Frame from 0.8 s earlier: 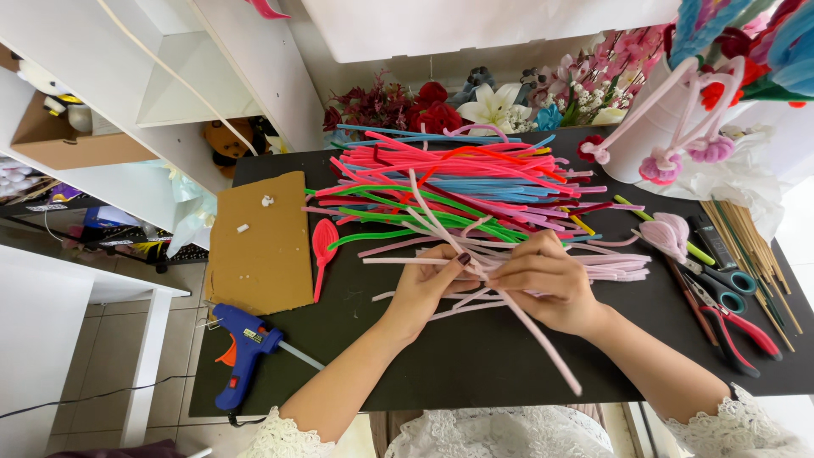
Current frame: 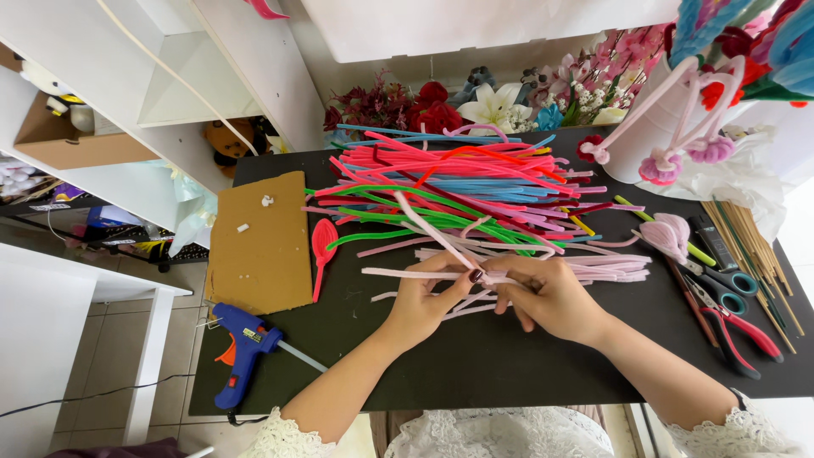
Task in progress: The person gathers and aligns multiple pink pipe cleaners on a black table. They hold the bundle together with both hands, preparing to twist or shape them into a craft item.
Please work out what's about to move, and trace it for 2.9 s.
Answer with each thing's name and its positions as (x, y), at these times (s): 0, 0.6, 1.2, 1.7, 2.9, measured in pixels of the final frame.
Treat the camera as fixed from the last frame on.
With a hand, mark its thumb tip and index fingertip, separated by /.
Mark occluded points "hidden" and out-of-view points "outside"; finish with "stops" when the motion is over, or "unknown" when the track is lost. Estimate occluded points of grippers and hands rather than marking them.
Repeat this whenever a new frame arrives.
left hand: (482, 275)/(485, 267) (482, 278)/(483, 263) (491, 292)/(481, 255) (480, 286)/(468, 266) (471, 272)/(441, 277)
right hand: (502, 291)/(479, 270) (506, 281)/(498, 308) (491, 274)/(489, 265) (497, 272)/(496, 267) (490, 289)/(489, 276)

